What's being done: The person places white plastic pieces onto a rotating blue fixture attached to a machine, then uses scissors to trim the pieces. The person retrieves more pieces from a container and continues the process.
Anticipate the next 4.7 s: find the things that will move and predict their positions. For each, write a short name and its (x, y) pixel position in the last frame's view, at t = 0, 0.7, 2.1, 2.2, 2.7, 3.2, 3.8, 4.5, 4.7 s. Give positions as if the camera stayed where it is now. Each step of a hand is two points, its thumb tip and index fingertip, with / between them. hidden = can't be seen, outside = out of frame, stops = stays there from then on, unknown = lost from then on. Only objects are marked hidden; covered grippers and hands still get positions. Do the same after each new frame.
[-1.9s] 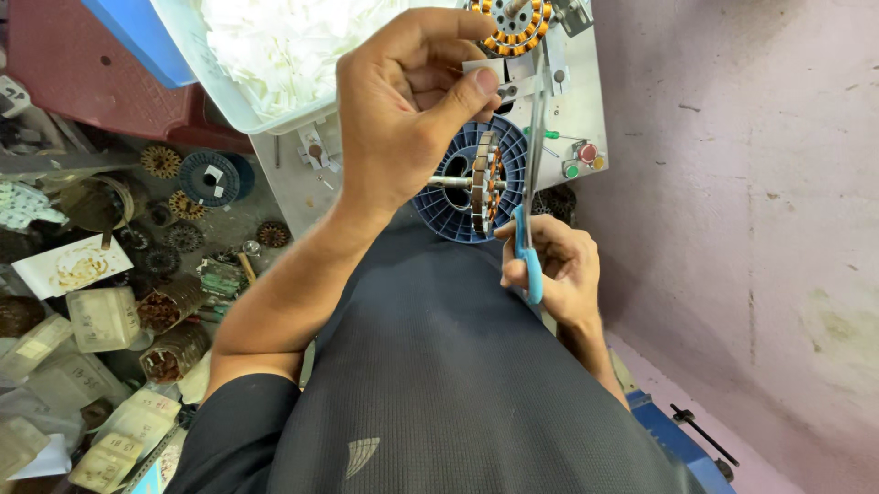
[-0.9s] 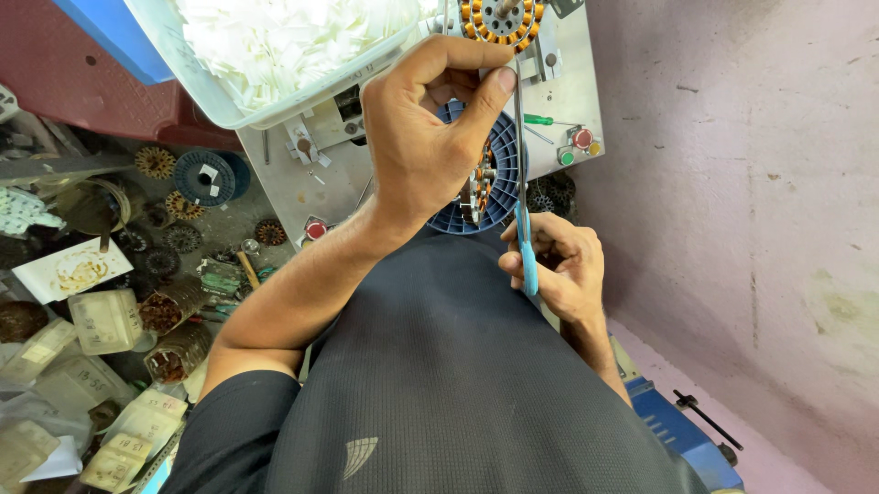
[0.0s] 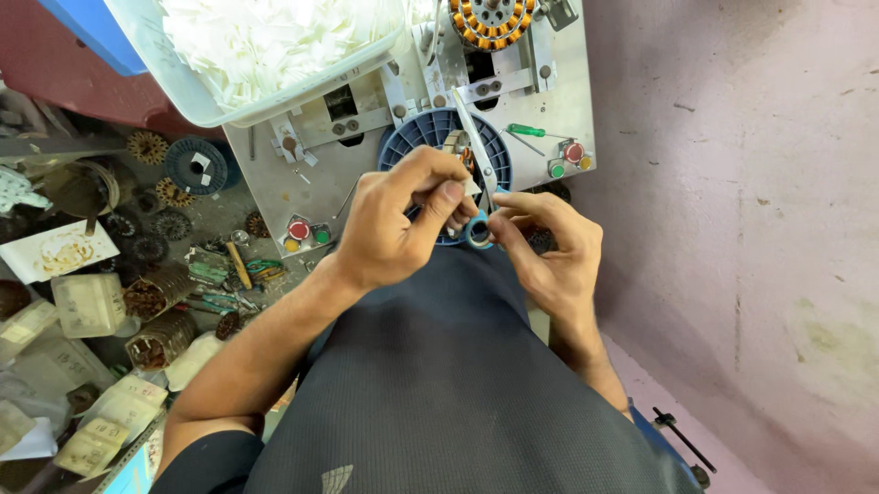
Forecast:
copper-wound stator with shaft and white inserts: (457, 148) (457, 148) (457, 148) (457, 148) (448, 197) (441, 197) (422, 208) (403, 207) (387, 216)
small white plastic piece: (468, 188) (532, 191) (427, 240) (449, 207) (435, 203) (437, 198) (432, 207) hidden hidden
left hand: (462, 183)/(463, 179) (523, 190)/(532, 174) (419, 250)/(410, 229) (434, 250)/(418, 175) (450, 251)/(434, 152) (429, 235)/(420, 177) (412, 209)/(417, 198) (357, 140)/(347, 123) (254, 38)/(232, 2)
right hand: (494, 221)/(502, 198) (526, 203)/(533, 188) (438, 238)/(441, 225) (456, 216)/(462, 200) (449, 209)/(446, 198) (447, 206)/(447, 199) (444, 209)/(446, 202) (461, 219)/(468, 208) (472, 249)/(495, 227)

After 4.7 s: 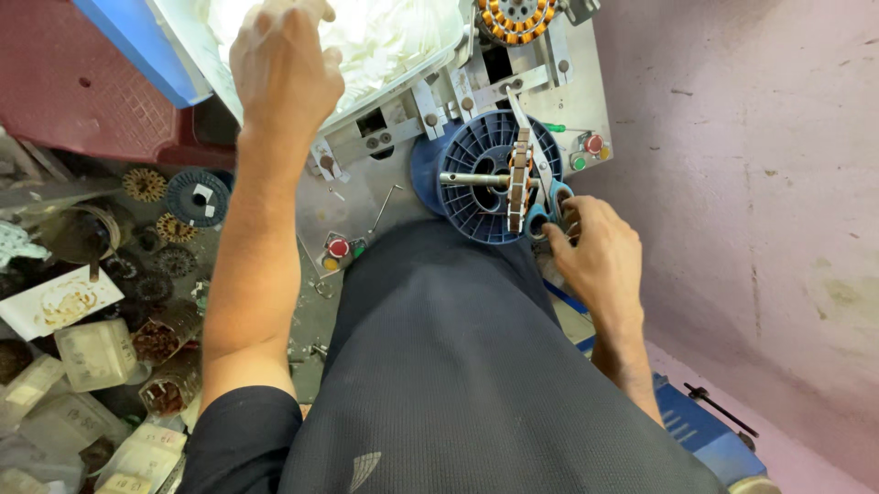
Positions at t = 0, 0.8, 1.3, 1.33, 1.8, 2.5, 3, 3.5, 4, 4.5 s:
blue-handled scissors: (543, 167) (594, 201) (506, 207) (506, 208) (509, 208) (560, 188) (539, 170) stops
small white plastic piece: hidden (363, 45) (472, 122) (472, 122) (473, 123) (485, 143) (530, 239) (545, 247) (548, 235) (551, 235)
left hand: (339, 47)/(326, 14) (368, 51)/(372, 40) (469, 131)/(459, 110) (470, 131)/(458, 109) (472, 128)/(462, 110) (490, 155)/(480, 140) (523, 222)/(531, 225) (534, 256)/(541, 241) (540, 238)/(544, 229) (542, 251)/(543, 238)
right hand: (548, 226)/(567, 203) (567, 281)/(554, 241) (491, 293)/(494, 258) (491, 293)/(493, 258) (492, 291)/(496, 259) (541, 239)/(558, 222) (536, 241)/(547, 224) (549, 239)/(562, 241) (550, 243)/(558, 233) (557, 239)/(561, 236)

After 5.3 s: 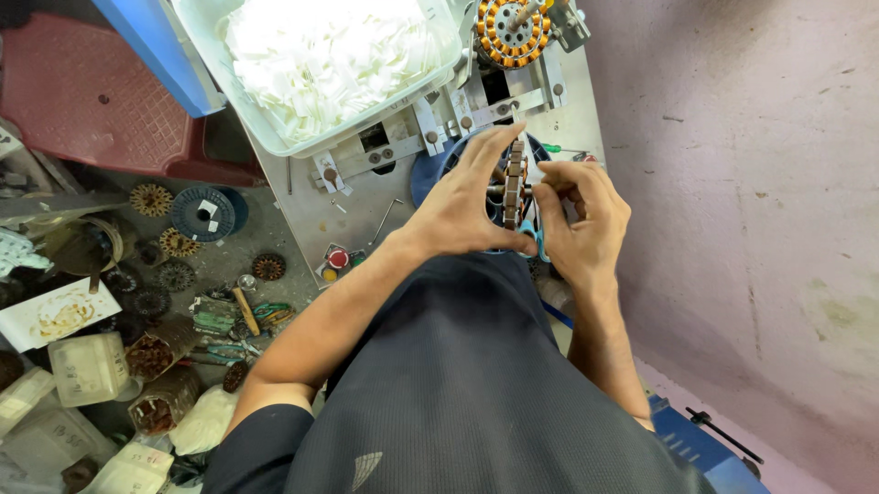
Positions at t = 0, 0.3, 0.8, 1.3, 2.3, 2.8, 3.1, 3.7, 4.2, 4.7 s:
blue-handled scissors: (532, 163) (532, 163) (532, 163) (532, 163) (534, 172) (547, 196) (581, 212) (493, 213) stops
small white plastic piece: hidden hidden hidden hidden hidden hidden (377, 78) (468, 126) (470, 126) (477, 125)
left hand: (534, 247)/(521, 128) (531, 242)/(524, 144) (519, 235)/(521, 153) (500, 190)/(503, 181) (387, 76)/(387, 60) (337, 47)/(330, 42) (375, 76)/(359, 70) (469, 132)/(463, 114) stops
right hand: (539, 182)/(546, 163) (532, 186)/(533, 172) (532, 188)/(534, 179) (533, 187)/(536, 178) (537, 231)/(556, 211) (544, 243)/(557, 229) (543, 273)/(548, 242) (481, 293)/(485, 262) (480, 293)/(487, 267) (484, 294)/(490, 268)

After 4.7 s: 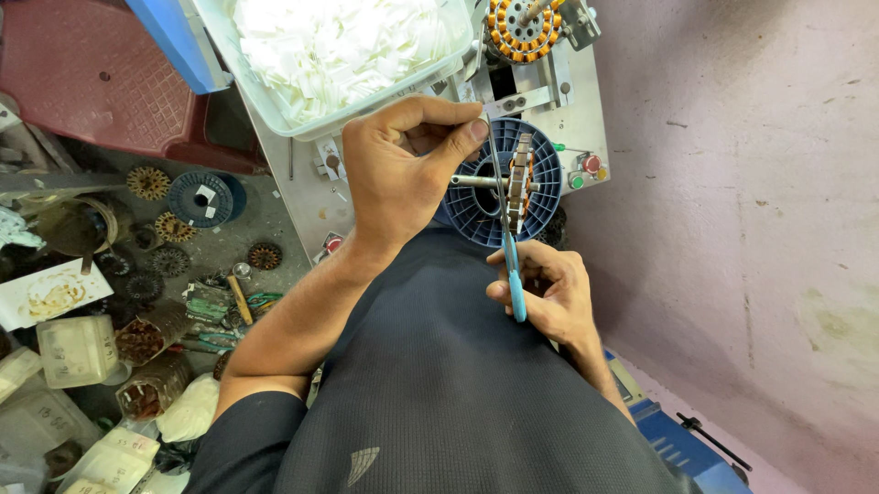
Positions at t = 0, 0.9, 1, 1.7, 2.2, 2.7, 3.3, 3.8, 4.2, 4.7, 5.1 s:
blue-handled scissors: (504, 206) (550, 190) (541, 185) (537, 168) stops
small white plastic piece: (490, 113) (503, 164) (520, 179) (540, 227) (549, 239) (546, 231) (547, 237) (544, 234) (546, 230) (544, 199) (535, 167)
left hand: (483, 120)/(478, 107) (506, 169)/(503, 153) (513, 181)/(513, 168) (531, 222)/(538, 213) (544, 238)/(544, 229) (535, 235)/(542, 222) (537, 238)/(543, 233) (533, 229)/(537, 220) (534, 240)/(539, 228) (532, 223)/(536, 173) (532, 231)/(540, 124)
right hand: (487, 288)/(494, 263) (542, 234)/(565, 221) (529, 237)/(553, 219) (547, 224)/(560, 221) (546, 242)/(564, 234) (549, 239)/(560, 227) (541, 243)/(561, 231) (545, 243)/(553, 229) (549, 237)/(554, 229) (550, 205)/(561, 189) (545, 175)/(552, 162)

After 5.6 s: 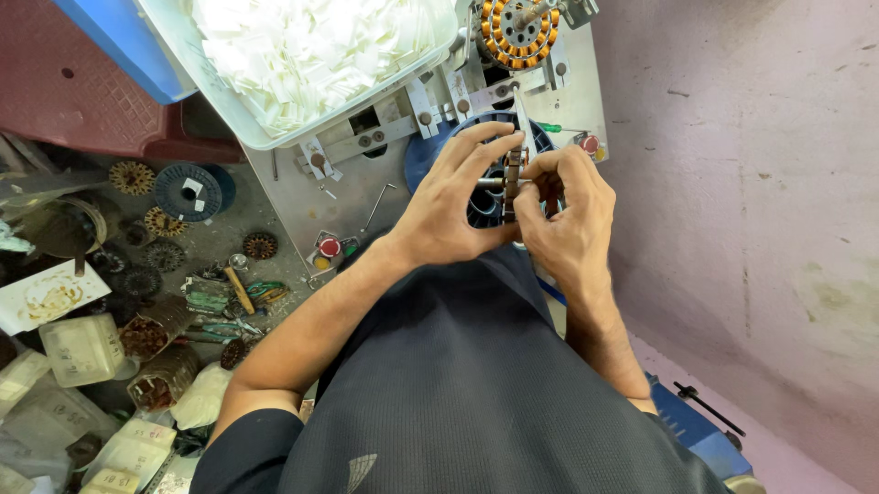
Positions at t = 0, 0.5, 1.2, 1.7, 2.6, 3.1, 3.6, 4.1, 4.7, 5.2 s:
blue-handled scissors: (532, 151) (532, 151) (532, 151) (532, 151) (532, 151) (529, 149) (534, 169) (513, 197) (474, 203) (479, 204)
copper-wound stator with shaft and white inserts: (512, 181) (514, 187) (510, 190) (509, 188) (492, 171) stops
small white plastic piece: hidden hidden hidden hidden hidden hidden hidden (383, 75) (416, 114) (408, 131)
left hand: (515, 225)/(514, 141) (499, 192)/(504, 178) (497, 190)/(502, 179) (499, 187)/(491, 183) (422, 99)/(420, 85) (268, 25)/(275, 15) outside (388, 82)/(385, 52) (417, 120)/(416, 100) (418, 129)/(410, 114)
right hand: (531, 180)/(534, 173) (531, 187)/(538, 178) (521, 190)/(525, 180) (521, 190)/(526, 180) (534, 200)/(534, 176) (515, 207)/(542, 187) (526, 217)/(544, 205) (504, 286)/(490, 241) (463, 284)/(463, 253) (471, 282)/(475, 254)

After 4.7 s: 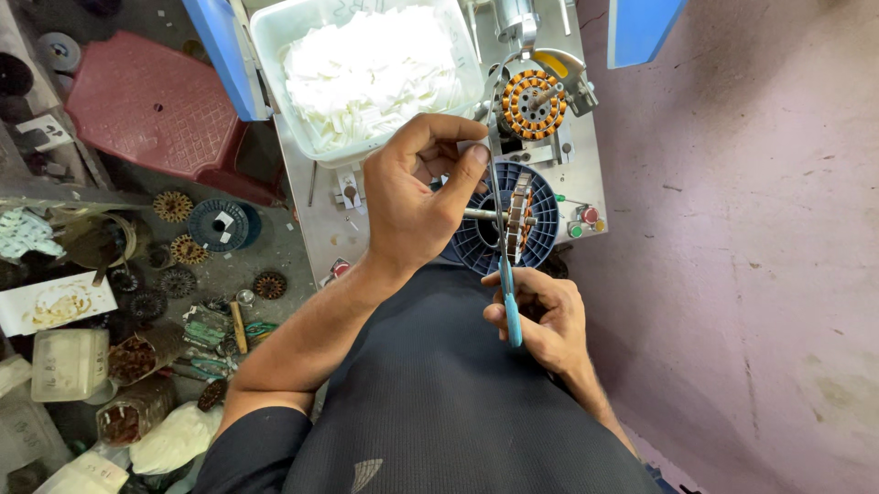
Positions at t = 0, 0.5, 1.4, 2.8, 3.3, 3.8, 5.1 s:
blue-handled scissors: (503, 240) (506, 242) (542, 206) (542, 206) (542, 206) (542, 206) (549, 226)
small white plastic piece: (478, 144) (470, 156) (542, 256) (543, 203) (535, 223) (538, 224) hidden
left hand: (478, 148)/(479, 134) (479, 154)/(474, 143) (531, 251)/(530, 243) (538, 275)/(534, 167) (539, 280)/(538, 187) (515, 226)/(518, 214) unknown
right hand: (486, 311)/(487, 283) (492, 312)/(498, 287) (544, 261)/(549, 253) (549, 210)/(556, 196) (545, 226)/(543, 216) (542, 235)/(555, 209) (528, 279)/(557, 260)

